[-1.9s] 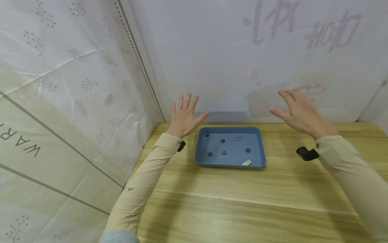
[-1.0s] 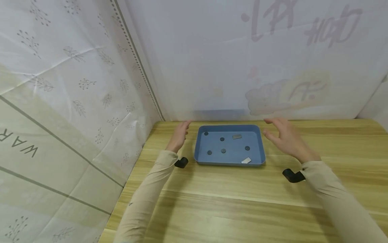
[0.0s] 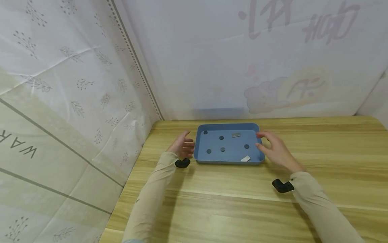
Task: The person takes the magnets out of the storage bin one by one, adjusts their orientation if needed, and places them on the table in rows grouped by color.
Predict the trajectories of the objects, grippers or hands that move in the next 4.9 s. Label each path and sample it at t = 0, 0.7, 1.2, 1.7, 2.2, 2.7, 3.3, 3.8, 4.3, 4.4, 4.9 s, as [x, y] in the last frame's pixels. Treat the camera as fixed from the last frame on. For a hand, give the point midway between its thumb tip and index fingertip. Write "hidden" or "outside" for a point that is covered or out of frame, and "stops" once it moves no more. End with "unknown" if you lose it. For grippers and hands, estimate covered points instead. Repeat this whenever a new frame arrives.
left hand: [187, 137] [195, 143] stops
right hand: [252, 139] [245, 150] [243, 155] [242, 159] stops

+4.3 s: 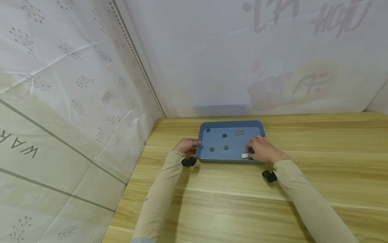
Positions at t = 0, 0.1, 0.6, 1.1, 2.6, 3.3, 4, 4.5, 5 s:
silver rectangular magnet: [246, 155] [245, 155] [246, 155] [246, 156] [245, 153] [247, 145] stops
right hand: [244, 157] [244, 157] [245, 157] [244, 157] [242, 154] [241, 148] stops

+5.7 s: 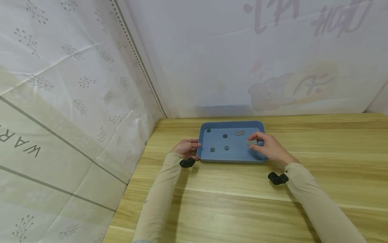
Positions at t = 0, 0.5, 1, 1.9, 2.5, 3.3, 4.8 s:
silver rectangular magnet: [252, 142] [258, 141] [268, 137] [281, 135] [281, 136] [278, 135] [275, 133]
right hand: [244, 144] [251, 142] [261, 139] [274, 135] [275, 137] [271, 136] [270, 133]

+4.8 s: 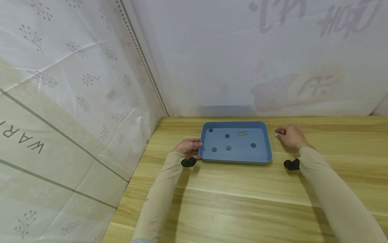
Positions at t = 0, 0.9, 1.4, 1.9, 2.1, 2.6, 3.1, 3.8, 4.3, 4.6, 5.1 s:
right hand: [272, 134] [272, 134] [272, 134] [273, 132] [271, 130] [265, 125] [257, 122] [242, 126] [240, 132] [239, 134] [238, 135]

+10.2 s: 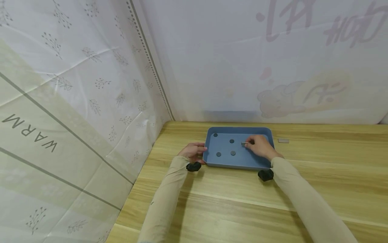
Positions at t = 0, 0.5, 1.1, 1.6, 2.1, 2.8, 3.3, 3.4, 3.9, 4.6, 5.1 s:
silver rectangular magnet: [245, 144] [246, 140] [251, 138] [253, 137] [256, 136] [265, 136] [276, 134] [279, 134] [289, 133] [301, 136] [304, 140]
right hand: [241, 145] [242, 141] [245, 138] [246, 137] [249, 137] [259, 136] [270, 134] [272, 134] [283, 134] [294, 137] [297, 140]

